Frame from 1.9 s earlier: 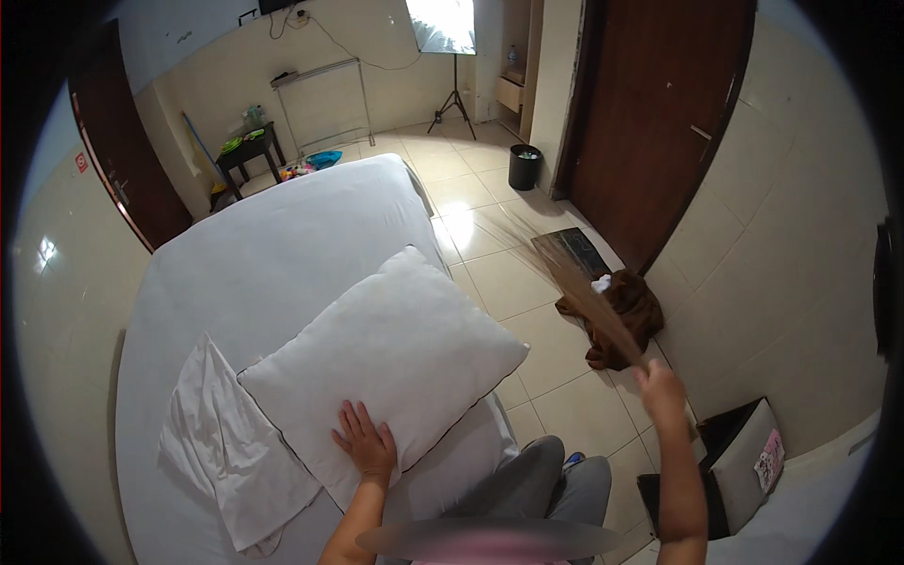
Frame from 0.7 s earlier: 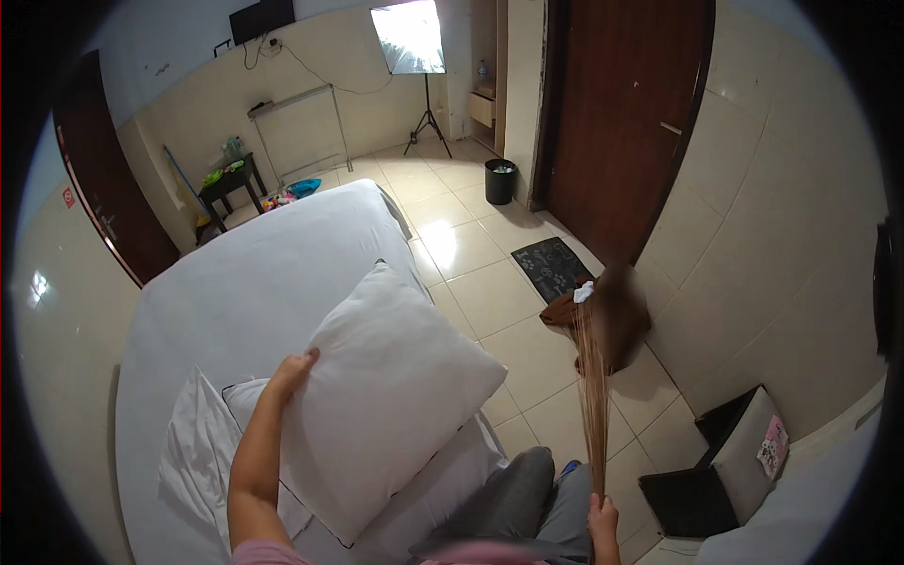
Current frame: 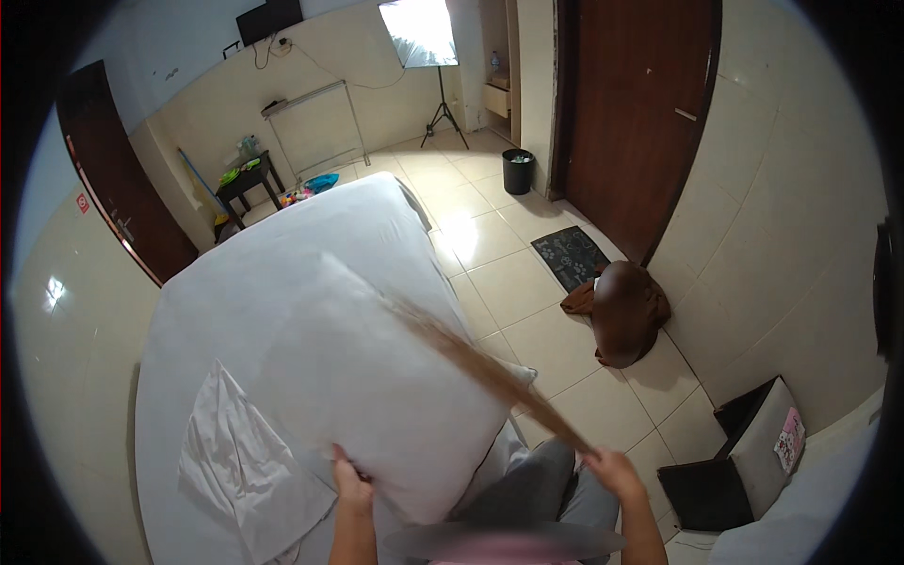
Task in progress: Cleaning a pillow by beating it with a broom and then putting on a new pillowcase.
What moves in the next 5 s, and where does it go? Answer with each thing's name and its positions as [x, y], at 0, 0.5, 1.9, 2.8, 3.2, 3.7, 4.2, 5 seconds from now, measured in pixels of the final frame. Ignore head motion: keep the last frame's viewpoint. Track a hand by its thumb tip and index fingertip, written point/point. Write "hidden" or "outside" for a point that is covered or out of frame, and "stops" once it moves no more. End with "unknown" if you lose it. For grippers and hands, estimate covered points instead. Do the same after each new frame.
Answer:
brown stick broom: [487, 374] [496, 415] [557, 356] [591, 387] [506, 375] [389, 391] [319, 405] [269, 452]
white pillowcase: [243, 463] [243, 463] [243, 463] [243, 463] [243, 463] [229, 461] [112, 356] [474, 429]
left hand: [327, 441]/[340, 437] [306, 406]/[290, 421] [374, 462]/[372, 457] [348, 473]/[362, 469] [401, 534]/[379, 526] [268, 507]/[263, 503] [68, 356]/[57, 349] [525, 348]/[532, 339]
right hand: [583, 458]/[594, 457] [601, 488]/[615, 488] [580, 450]/[588, 457] [617, 471]/[621, 478] [594, 450]/[602, 453] [507, 441]/[523, 445] [373, 487]/[374, 463] [572, 351]/[580, 343]

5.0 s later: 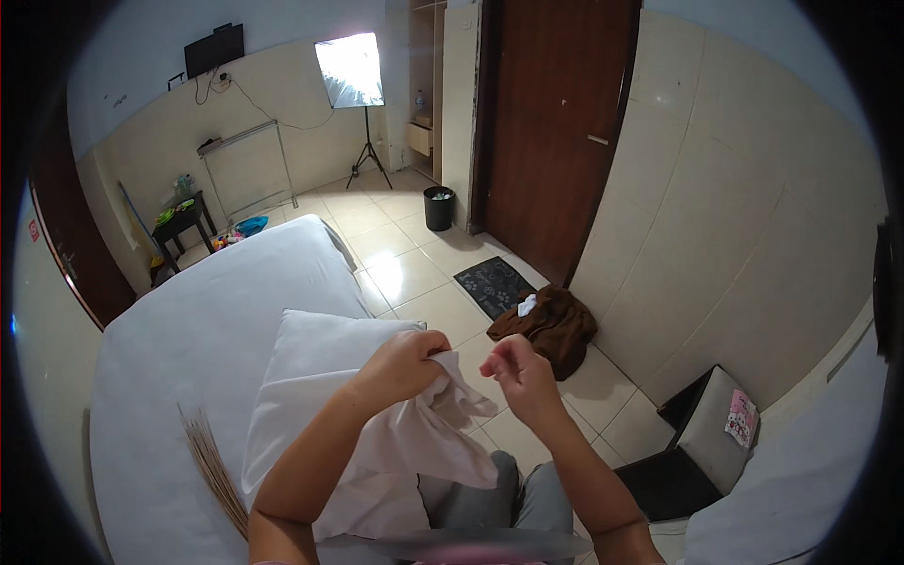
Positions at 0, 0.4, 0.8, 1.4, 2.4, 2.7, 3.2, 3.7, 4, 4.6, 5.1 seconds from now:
white pillow with black piping: [328, 360] [328, 360] [328, 360] [328, 360] [328, 360] [328, 360] [328, 360] [328, 360] [328, 360] [351, 459] [372, 415]
white pillowcase: [403, 445] [410, 432] [538, 399] [548, 363] [519, 476] [541, 337] [539, 457] [417, 273] [227, 224] [292, 380] [273, 373]
left hand: [437, 365]/[443, 357] [443, 349]/[438, 341] [532, 280]/[544, 277] [430, 289]/[426, 284] [450, 449]/[447, 439] [411, 297]/[409, 271] [463, 465]/[454, 460] [259, 241]/[264, 241] [81, 273]/[82, 254] [251, 448]/[251, 443] [171, 384]/[189, 376]
right hand: [482, 364]/[489, 356] [492, 338]/[493, 327] [666, 289]/[675, 281] [687, 280]/[688, 268] [606, 476]/[608, 482] [677, 343]/[682, 323] [624, 426]/[613, 425] [498, 223]/[477, 193] [407, 231]/[379, 188] [392, 408]/[422, 390] [410, 358]/[417, 345]

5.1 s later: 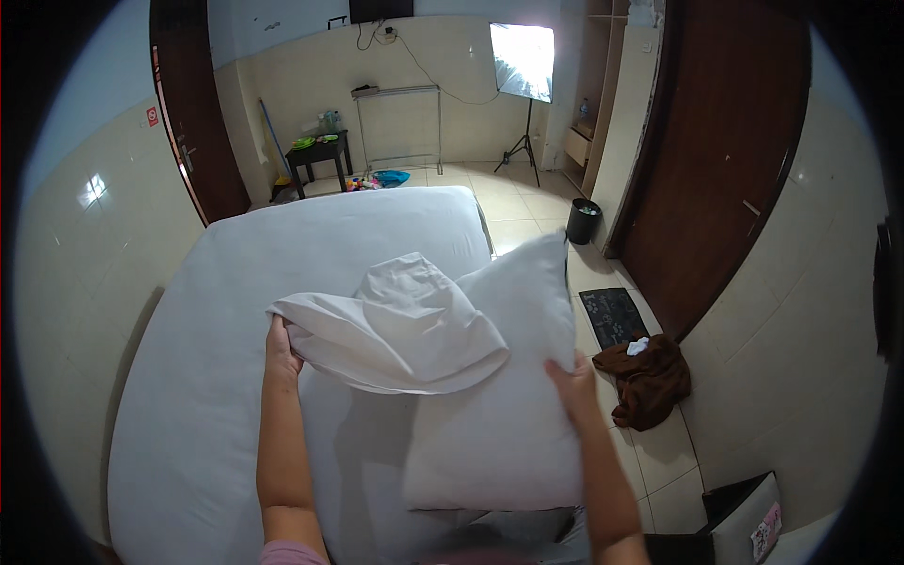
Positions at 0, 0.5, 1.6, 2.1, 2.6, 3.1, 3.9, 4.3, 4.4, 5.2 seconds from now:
white pillow with black piping: [494, 410] [614, 359] [471, 490] [464, 498] [453, 495] [452, 485] [515, 450] [541, 432] [543, 431] [528, 449]
white pillowcase: [395, 332] [400, 364] [414, 328] [434, 330] [435, 328] [435, 337] [431, 340] [428, 332] [429, 330] [439, 356]
left hand: [278, 307]/[299, 305] [329, 357]/[331, 347] [418, 350]/[419, 358] [457, 377]/[456, 379] [416, 363]/[422, 365] [383, 378]/[391, 379] [384, 407]/[386, 412] [390, 401]/[390, 390] [411, 401]/[413, 385] [443, 466]/[423, 457]
right hand: [548, 367]/[555, 355] [750, 397]/[744, 357] [499, 424]/[489, 417] [465, 418]/[456, 404] [464, 409]/[459, 397] [484, 398]/[483, 386] [434, 467]/[429, 438] [501, 427]/[481, 395] [493, 433]/[470, 404] [598, 421]/[611, 411]

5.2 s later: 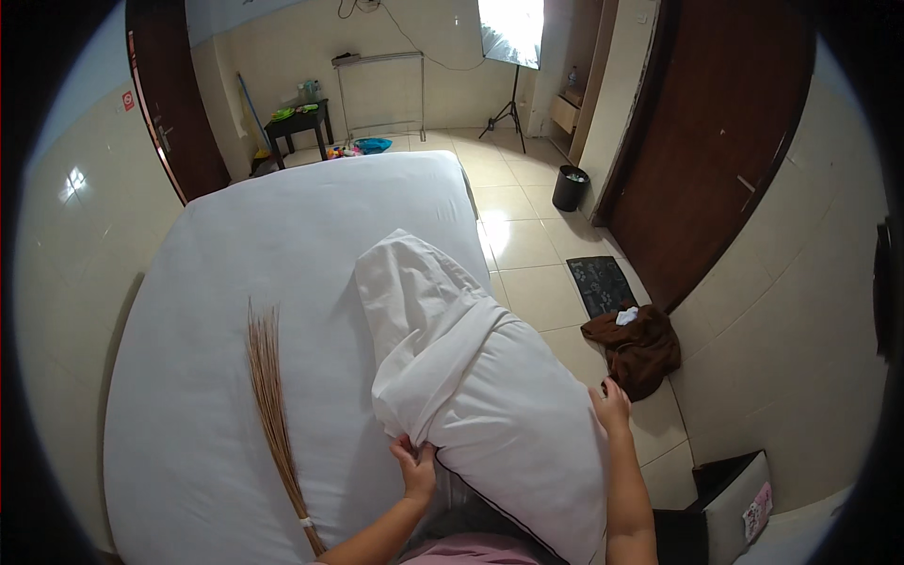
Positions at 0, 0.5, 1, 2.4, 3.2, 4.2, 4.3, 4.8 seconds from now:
white pillow with black piping: [516, 424] [507, 405] [463, 446] [454, 460] [460, 450] [442, 412] [438, 422] [423, 447]
white pillowcase: [421, 328] [405, 285] [423, 317] [437, 348] [432, 332] [387, 265] [386, 272] [381, 313]
left hand: [429, 444]/[408, 435] [386, 346]/[379, 339] [384, 401]/[380, 402] [377, 400]/[375, 394] [372, 398]/[367, 387] [390, 327]/[359, 308] [391, 336]/[362, 306] [348, 347]/[318, 331]
right hand: [587, 394]/[600, 384] [603, 368]/[594, 371] [549, 481]/[563, 481] [512, 411]/[514, 398] [530, 403]/[533, 399] [417, 295]/[420, 279] [411, 292]/[410, 273] [400, 382]/[398, 372]

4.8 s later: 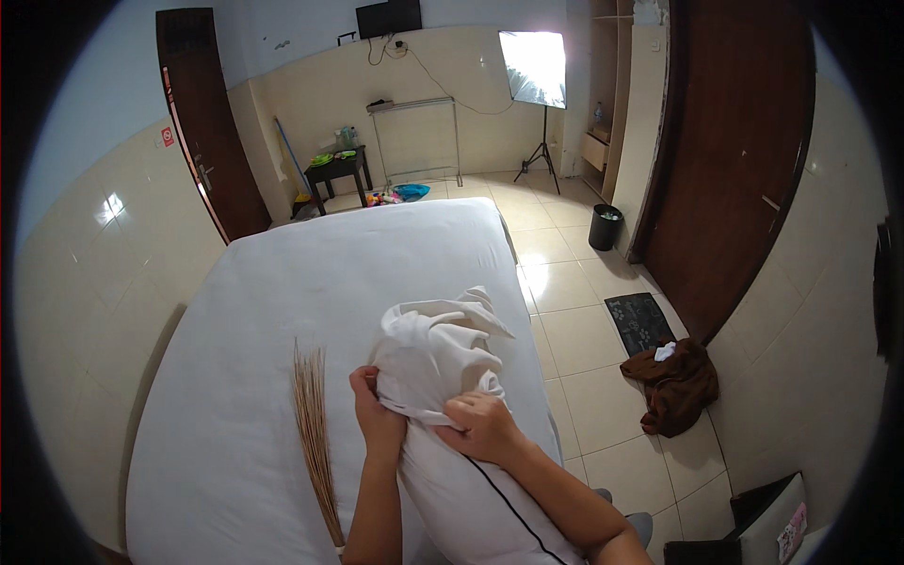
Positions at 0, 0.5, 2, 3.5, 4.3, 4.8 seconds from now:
white pillow with black piping: [473, 480] [475, 490] [491, 482] [486, 466] [507, 465] [496, 479]
white pillowcase: [438, 356] [441, 370] [476, 388] [499, 346] [479, 374] [472, 351]
left hand: [404, 387]/[376, 371] [393, 396]/[369, 375] [415, 443]/[411, 438] [411, 433]/[400, 414] [462, 463]/[455, 442] [459, 460]/[451, 439]
right hand: [455, 420]/[454, 411] [470, 434]/[467, 412] [527, 403]/[530, 395] [562, 476]/[574, 473] [514, 339]/[514, 338] [483, 406]/[481, 399]

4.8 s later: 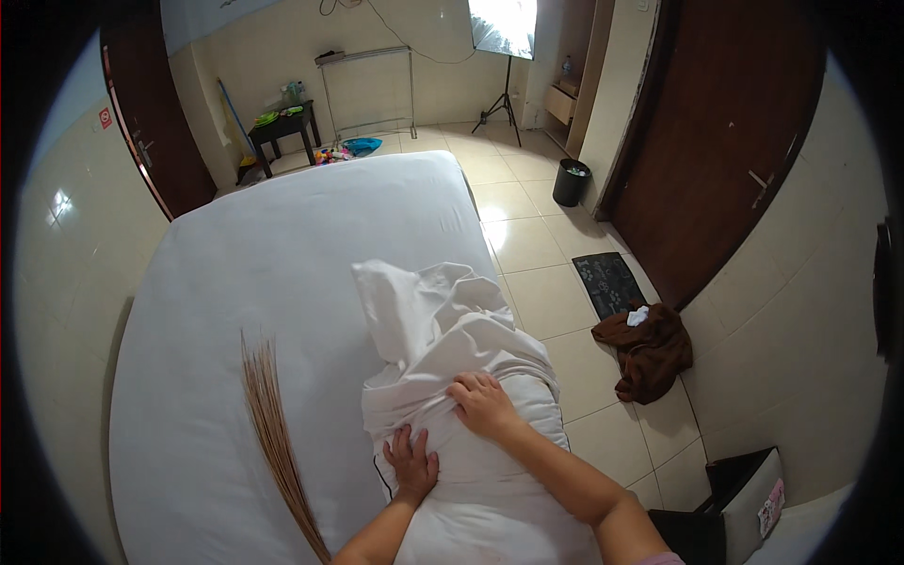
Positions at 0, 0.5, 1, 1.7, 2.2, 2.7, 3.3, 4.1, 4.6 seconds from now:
white pillow with black piping: [477, 473] [488, 503] [483, 497] [485, 494] [497, 500] [489, 497] [476, 479] [505, 447] [477, 460]
white pillowcase: [441, 339] [456, 374] [458, 382] [456, 383] [466, 390] [463, 402] [459, 382] [459, 320] [459, 358]
left hand: [436, 455]/[424, 433] [411, 450]/[401, 439] [391, 457]/[386, 451] [404, 483]/[404, 466] [487, 488]/[495, 470] [459, 491]/[465, 473] [378, 458]/[377, 447] [422, 408]/[423, 400] [423, 405]/[404, 409]
right hand: [457, 402]/[455, 394] [486, 460]/[487, 452] [489, 461]/[490, 452] [552, 410]/[551, 402] [548, 431]/[555, 421] [548, 441]/[549, 427] [549, 452]/[550, 445] [526, 375]/[534, 356] [487, 425]/[498, 413]

